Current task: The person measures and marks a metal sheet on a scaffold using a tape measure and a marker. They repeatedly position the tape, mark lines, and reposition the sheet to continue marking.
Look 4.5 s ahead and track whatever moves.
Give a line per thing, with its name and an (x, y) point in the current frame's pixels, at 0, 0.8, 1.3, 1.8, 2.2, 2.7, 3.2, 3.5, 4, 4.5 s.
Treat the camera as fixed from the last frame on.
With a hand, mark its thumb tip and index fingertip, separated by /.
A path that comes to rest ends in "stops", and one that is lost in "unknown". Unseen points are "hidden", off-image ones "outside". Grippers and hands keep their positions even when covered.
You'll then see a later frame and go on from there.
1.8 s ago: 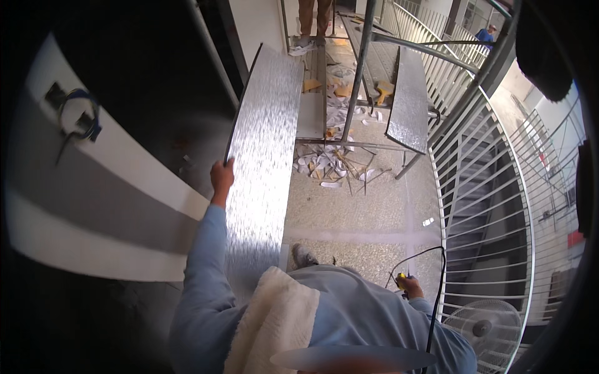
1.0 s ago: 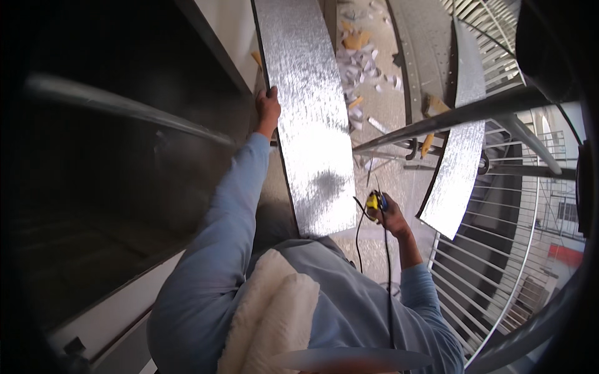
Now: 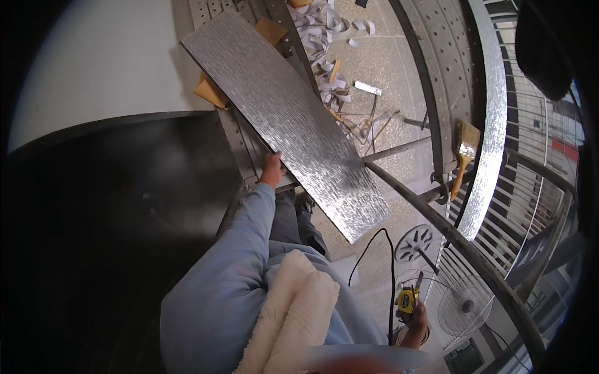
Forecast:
large silver foil-faced sheet: (290, 126) (278, 138) (270, 146) (248, 131) (205, 162) (193, 142) (273, 157) (292, 139) (273, 128) (286, 122)
yellow tape measure: (406, 300) (378, 215) (356, 208) (359, 208) (372, 208) (390, 215) (379, 212) (369, 208) (282, 171) (298, 146)
blue-handled knife: (417, 285) (387, 199) (364, 197) (366, 196) (380, 197) (399, 204) (386, 201) (376, 196) (289, 183) (304, 157)
left hand: (279, 151)/(278, 152) (249, 135)/(238, 144) (213, 144)/(220, 145) (206, 125)/(197, 114) unknown
right hand: (422, 300)/(405, 291) (385, 219)/(374, 203) (358, 205)/(352, 201) (362, 206)/(353, 200) (375, 207)/(368, 200) (394, 218)/(384, 204) (384, 214)/(374, 200) (373, 215)/(361, 191) (274, 190)/(288, 156) (294, 163)/(300, 131)

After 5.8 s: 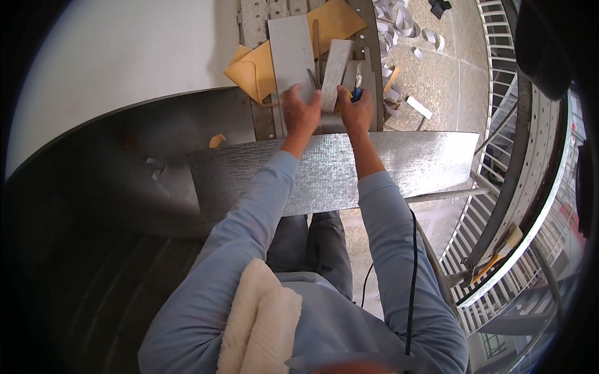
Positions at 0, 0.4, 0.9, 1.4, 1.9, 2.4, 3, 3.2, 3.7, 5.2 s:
blue-handled knife: (357, 91) (352, 97) (356, 100) (334, 150) (332, 149) (340, 146) (352, 140) (366, 147) (421, 179) (368, 95)
long gray straightedge strip: (292, 64) (292, 64) (290, 64) (267, 35) (272, 63) (292, 122) (287, 143) (301, 145) stops
small silver foil offcut: (336, 73) (336, 71) (324, 30) stops
left hand: (320, 96)/(294, 84) (314, 113)/(275, 95) (321, 114)/(278, 91) (293, 64)/(250, 44) (288, 14)/outside (314, 137)/(275, 112) (298, 161)/(275, 149) (289, 156)/(261, 147) (230, 162)/(208, 162) (318, 165)/(328, 162)
right hand: (338, 90)/(354, 96) (328, 102)/(357, 96) (333, 107)/(359, 100) (319, 158)/(337, 145) (317, 158)/(337, 145) (328, 146)/(342, 142) (338, 144)/(352, 139) (350, 147)/(366, 145) (418, 170)/(414, 178) (352, 101)/(356, 95)

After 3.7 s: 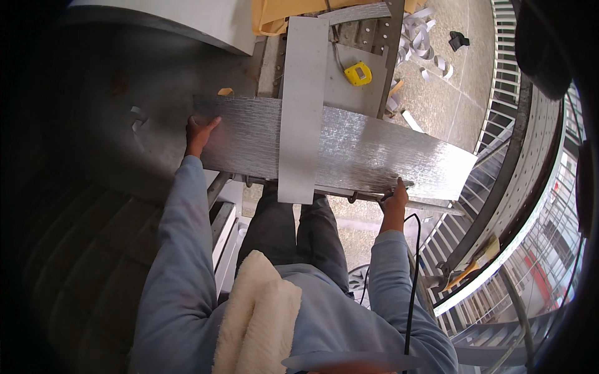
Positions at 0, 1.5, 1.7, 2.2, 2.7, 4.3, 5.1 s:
large silver foil-faced sheet: (329, 150) (328, 137) stops
yellow tape measure: (358, 74) (364, 87) (325, 147) (312, 161) (314, 164) (313, 109) (316, 114)
blue-handled knife: (402, 185) (378, 85) (340, 136) (336, 142) (319, 150) hidden (265, 160)
left hand: (219, 119)/(196, 115) (312, 137)/(321, 139) (313, 133)/(323, 132) (316, 163)/(309, 149) (326, 170)/(310, 154) (287, 101)/(296, 100) (291, 104)/(299, 104)
right hand: (402, 176)/(395, 183) (362, 86)/(366, 84) (329, 155)/(325, 135) (321, 153)/(326, 143) (313, 165)/(319, 161) (296, 182)/(298, 169) (266, 179)/(270, 164)

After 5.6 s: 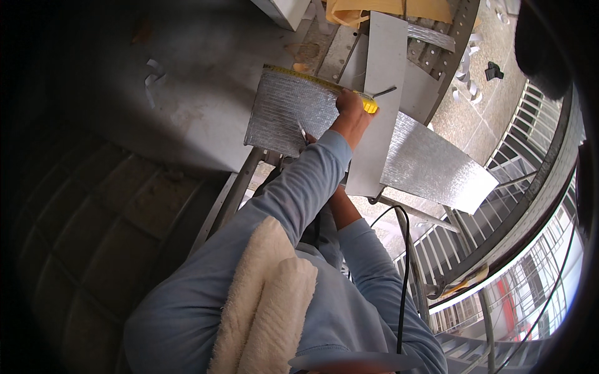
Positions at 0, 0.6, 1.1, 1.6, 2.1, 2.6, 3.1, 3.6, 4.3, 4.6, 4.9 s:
yellow tape measure: (369, 106) (378, 112) (378, 108) (378, 106) (378, 107) (379, 108) (349, 92) (285, 85) (291, 144) (291, 155) (291, 146)
blue-handled knife: (304, 134) (329, 126) (323, 119) (321, 110) (322, 108) (322, 106) (319, 110) (315, 115) (316, 121) (318, 121) (320, 119)
left hand: (347, 92)/(351, 92) (356, 97)/(361, 98) (358, 95)/(370, 98) (359, 94)/(372, 95) (360, 94)/(372, 95) (360, 94)/(373, 94) (327, 68)/(345, 72) (264, 72)/(282, 69) (269, 130)/(281, 131) (274, 139)/(280, 137) (273, 134)/(282, 132)
right hand: (300, 151)/(305, 138) (321, 128)/(328, 124) (316, 122)/(323, 122) (314, 112)/(321, 112) (313, 110)/(322, 110) (314, 109)/(323, 108) (308, 110)/(320, 102) (317, 100)/(324, 103) (314, 107)/(319, 110) stops

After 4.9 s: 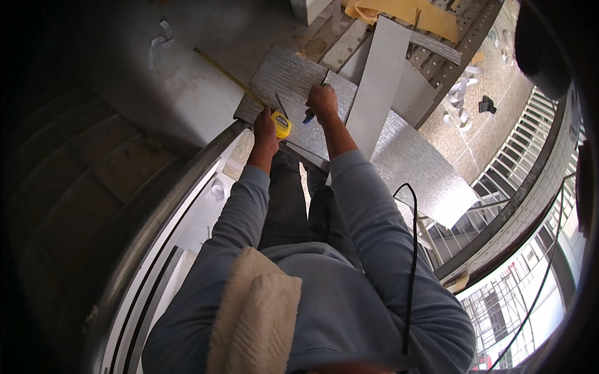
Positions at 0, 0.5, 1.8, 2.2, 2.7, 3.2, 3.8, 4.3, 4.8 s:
large silver foil-faced sheet: (358, 134) (362, 134) (364, 142) (364, 142) (364, 138) (367, 149) (353, 135) (348, 135) (330, 119)
yellow tape measure: (280, 124) (283, 122) (335, 156) (301, 118) (281, 115) (242, 87) (212, 49) (227, 61) (174, 35)
blue-handled knife: (315, 103) (367, 124) (383, 149) (381, 155) (387, 158) (391, 146) (387, 153) (375, 159) (363, 160)
long gray straightedge strip: (374, 97) (370, 100) (369, 103) (369, 105) (373, 109) (372, 101) (371, 102) (366, 103) (359, 104)
left hand: (265, 108)/(274, 110) (272, 102)/(279, 108) (336, 135)/(340, 145) (299, 96)/(304, 105) (287, 93)/(286, 100) (254, 67)/(245, 71) (221, 36)/(218, 39) (242, 47)/(238, 51) (177, 23)/(181, 18)
right hand: (315, 88)/(315, 95) (345, 123)/(369, 128) (374, 148)/(375, 152) (372, 152)/(378, 156) (379, 153)/(385, 159) (386, 140)/(390, 150) (382, 145)/(382, 158) (370, 148)/(370, 163) (359, 149)/(358, 162)

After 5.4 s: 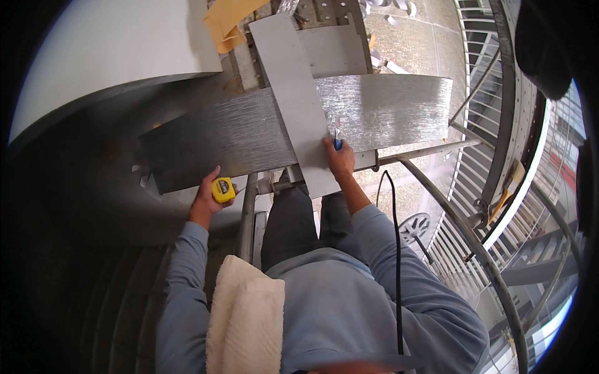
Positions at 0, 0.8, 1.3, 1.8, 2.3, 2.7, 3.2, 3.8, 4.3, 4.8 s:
large silver foil-faced sheet: (301, 124) (287, 131) (292, 129) stops
yellow tape measure: (223, 190) (186, 197) (268, 171) (335, 130) (316, 83) (317, 85) (322, 89) (323, 88) (324, 88) (331, 125)
blue-handled knife: (338, 141) (322, 150) (320, 151) (388, 126) (421, 89) (428, 87) (378, 100) stops
left hand: (213, 166)/(225, 177) (177, 188)/(187, 185) (275, 180)/(268, 152) (350, 137)/(335, 103) (325, 86)/(313, 80) (326, 87)/(316, 81) (327, 89)/(319, 84) (328, 89)/(321, 83) (327, 88)/(321, 83) (336, 124)/(331, 119)
right hand: (323, 138)/(333, 148) (313, 146)/(321, 154) (308, 153)/(310, 153) (378, 122)/(378, 123) (412, 82)/(411, 88) (421, 80)/(419, 84) (374, 102)/(376, 104) stops

